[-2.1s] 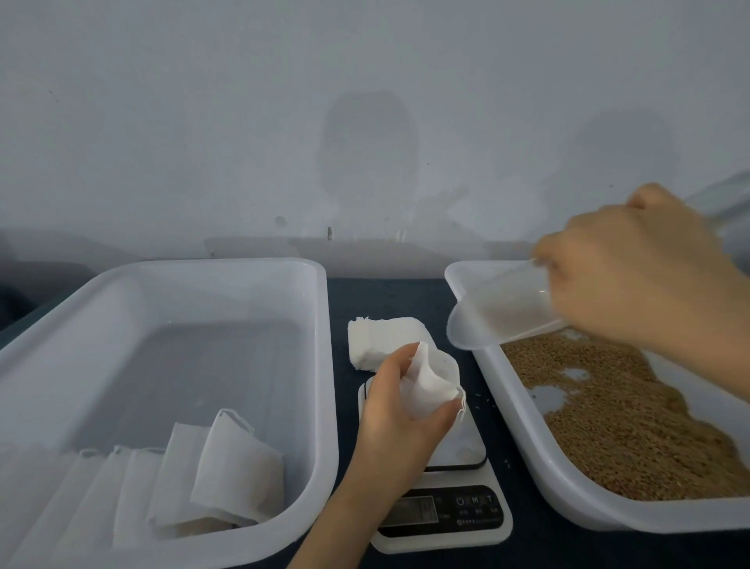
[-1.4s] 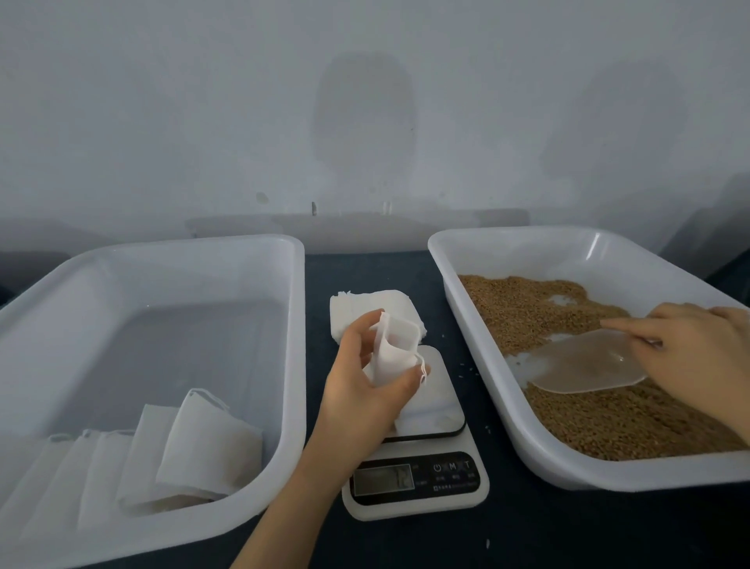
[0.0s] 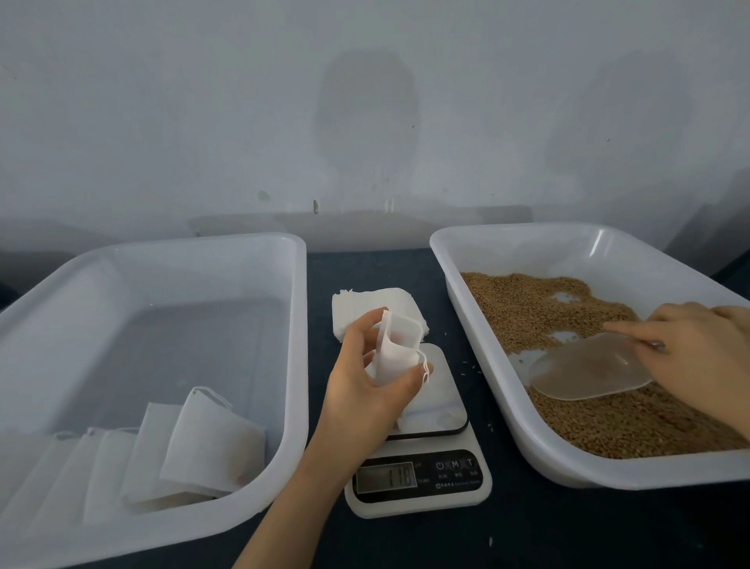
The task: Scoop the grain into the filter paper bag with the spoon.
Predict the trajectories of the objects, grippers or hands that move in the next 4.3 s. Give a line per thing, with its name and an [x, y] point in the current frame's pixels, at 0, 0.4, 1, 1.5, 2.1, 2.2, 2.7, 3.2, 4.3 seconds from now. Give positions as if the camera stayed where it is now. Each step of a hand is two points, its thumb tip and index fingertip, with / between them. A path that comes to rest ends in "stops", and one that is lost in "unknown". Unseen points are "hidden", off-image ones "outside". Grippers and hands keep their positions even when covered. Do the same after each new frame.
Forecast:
clear plastic scoop: [604, 364] [598, 374] [591, 372] [588, 373] [584, 311] [570, 304] [557, 284] [494, 277] [468, 288]
right hand: [639, 344]/[605, 327] [622, 349]/[585, 332] [605, 351]/[576, 340] [607, 354]/[580, 342] [602, 285]/[602, 314] [582, 291]/[595, 310] [551, 320]/[535, 254] [494, 319]/[478, 244] [471, 326]/[457, 253]

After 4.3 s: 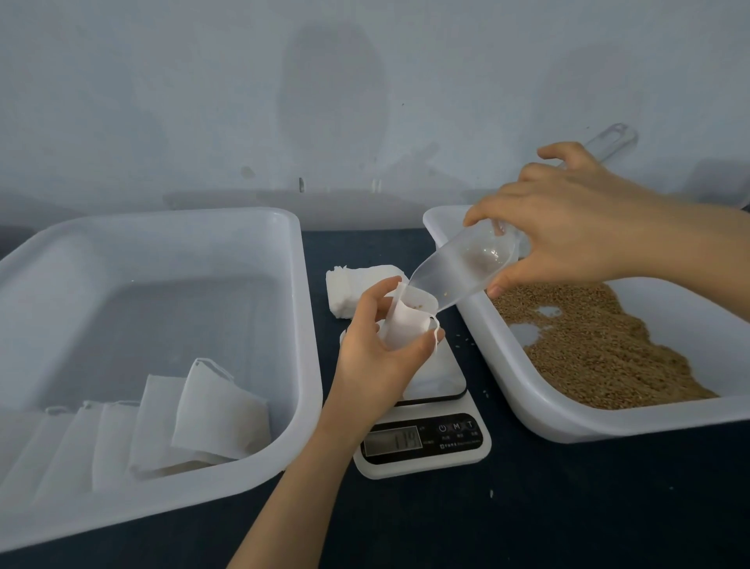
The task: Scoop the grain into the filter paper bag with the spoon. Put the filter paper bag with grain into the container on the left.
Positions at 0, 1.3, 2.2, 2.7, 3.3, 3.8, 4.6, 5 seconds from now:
clear plastic scoop: [475, 258] [462, 247] [592, 339] [590, 320] [492, 254] [459, 252] [538, 321] [552, 326]
left hand: [439, 330]/[402, 281] [438, 328]/[401, 278] [435, 328]/[399, 276] [438, 328]/[402, 278] [440, 327]/[401, 273] [435, 314]/[403, 275] [394, 293]/[393, 300] [392, 295]/[392, 301]
right hand: [481, 293]/[461, 225] [487, 256]/[475, 187] [590, 374]/[577, 317] [598, 349]/[576, 293] [501, 290]/[472, 217] [480, 285]/[455, 209] [522, 339]/[554, 302] [428, 317]/[421, 296]

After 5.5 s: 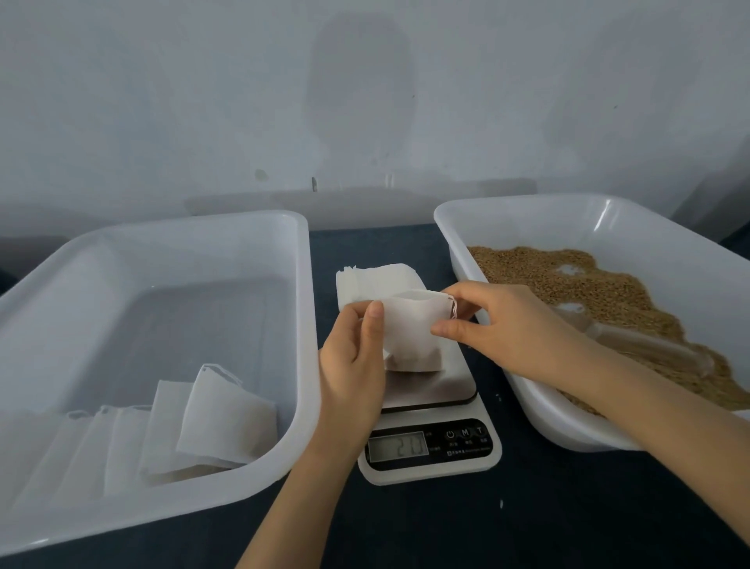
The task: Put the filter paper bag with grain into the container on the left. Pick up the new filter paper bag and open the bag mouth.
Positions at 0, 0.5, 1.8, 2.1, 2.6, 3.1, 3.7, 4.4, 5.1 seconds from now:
white filter paper bag: [414, 332] [412, 333] [447, 337] [301, 299] [248, 413] [253, 418] stops
white filter paper bag: hidden hidden hidden hidden hidden [399, 277] [404, 281] [430, 213] [459, 322]
left hand: [372, 306]/[391, 315] [372, 306]/[391, 313] [428, 304]/[427, 297] [246, 267]/[257, 280] [222, 403]/[230, 368] [375, 258]/[377, 260] [370, 299]/[367, 294] [395, 222]/[408, 220] [408, 317]/[414, 291]
right hand: [429, 326]/[428, 310] [430, 327]/[428, 310] [439, 297]/[429, 290] [450, 282]/[436, 275] [456, 282]/[440, 277] [479, 272]/[458, 270] [483, 269]/[459, 266] [481, 243]/[472, 224] [454, 277]/[442, 275]

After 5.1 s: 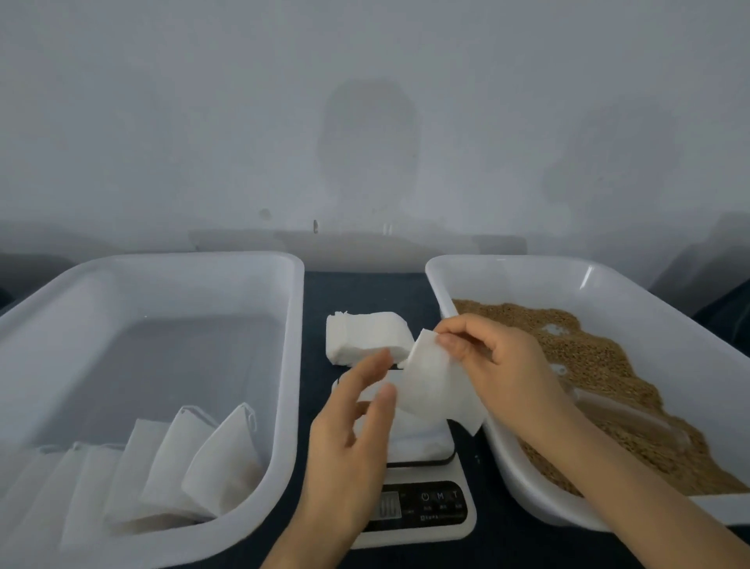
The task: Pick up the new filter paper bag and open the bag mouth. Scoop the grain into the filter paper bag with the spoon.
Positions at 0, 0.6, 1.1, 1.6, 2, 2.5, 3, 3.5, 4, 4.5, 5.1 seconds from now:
clear plastic scoop: [580, 399] [580, 399] [580, 399] [580, 399] [580, 399] [580, 399] [580, 399] [580, 399] [580, 399] [548, 397] [567, 384]
white filter paper bag: [438, 381] [432, 382] [385, 371] [377, 352] [396, 356] [398, 365] [397, 387] [403, 398] [407, 395] [398, 388] [386, 386]
left hand: [388, 374]/[397, 348] [415, 398]/[419, 405] [404, 391]/[411, 396] [400, 385]/[399, 395] [373, 375]/[372, 358] [430, 408]/[373, 336] [401, 400]/[398, 341] [431, 405]/[404, 353] [434, 411]/[419, 356] [414, 400]/[408, 357] [408, 386]/[389, 354]
right hand: [436, 337]/[425, 334] [415, 350]/[426, 343] [402, 370]/[391, 374] [410, 377]/[394, 386] [436, 364]/[413, 363] [425, 377]/[417, 381] [403, 402]/[400, 411] [402, 402]/[402, 405] [535, 349]/[531, 350] [560, 390]/[565, 397] [581, 379]/[542, 343]

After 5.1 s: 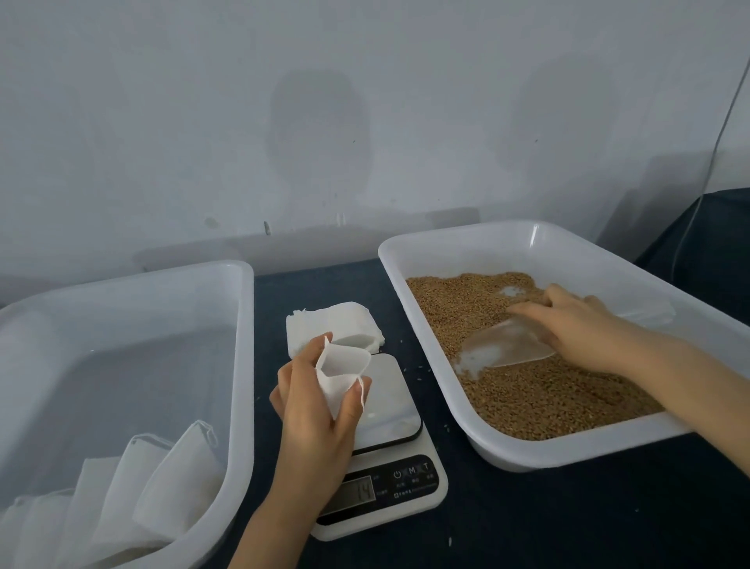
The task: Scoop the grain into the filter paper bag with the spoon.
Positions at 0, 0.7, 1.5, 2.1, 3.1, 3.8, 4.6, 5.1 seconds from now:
clear plastic scoop: [521, 341] [520, 364] [441, 314] [350, 330] [302, 319] [457, 312] [495, 355] [492, 359]
white filter paper bag: [341, 375] [345, 368] [354, 367] [354, 365] [362, 351] [357, 359] stops
left hand: [362, 372]/[339, 344] [368, 371]/[338, 337] [384, 378]/[353, 327] [379, 365]/[350, 315] [391, 355]/[361, 321] [378, 350]/[344, 316] [372, 355]/[346, 321] [374, 355]/[344, 320]
right hand: [534, 334]/[495, 307] [528, 348]/[505, 339] [475, 289]/[464, 292] [417, 284]/[409, 294] [400, 245]/[392, 263] [527, 278]/[511, 283] [526, 322]/[519, 325] [526, 323]/[517, 323]

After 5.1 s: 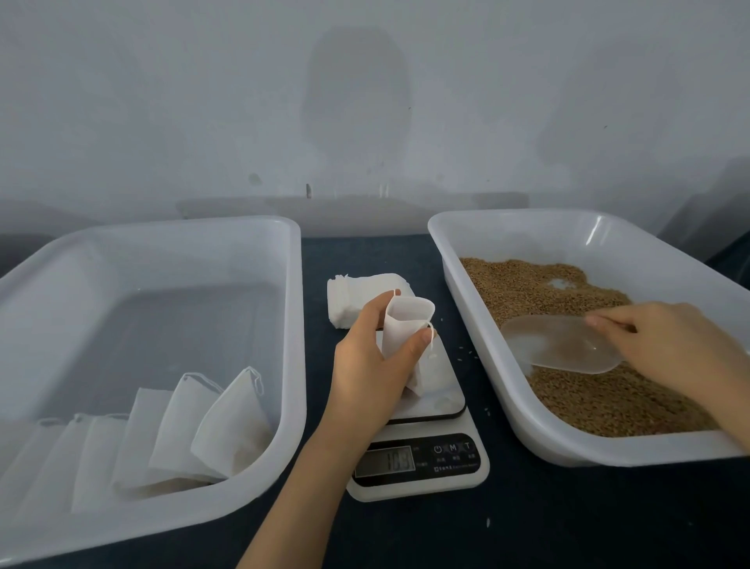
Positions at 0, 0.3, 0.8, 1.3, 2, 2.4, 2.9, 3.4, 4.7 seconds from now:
clear plastic scoop: [574, 344] [573, 344] [575, 346] [575, 347] [575, 347] [574, 347] [597, 350] [595, 369] [518, 271]
right hand: [587, 316]/[574, 315] [586, 317]/[574, 315] [585, 319]/[574, 319] [588, 321]/[576, 319] [587, 321]/[577, 320] [584, 323]/[575, 322] [607, 341]/[585, 315] [604, 352]/[577, 334] [544, 306]/[506, 239]

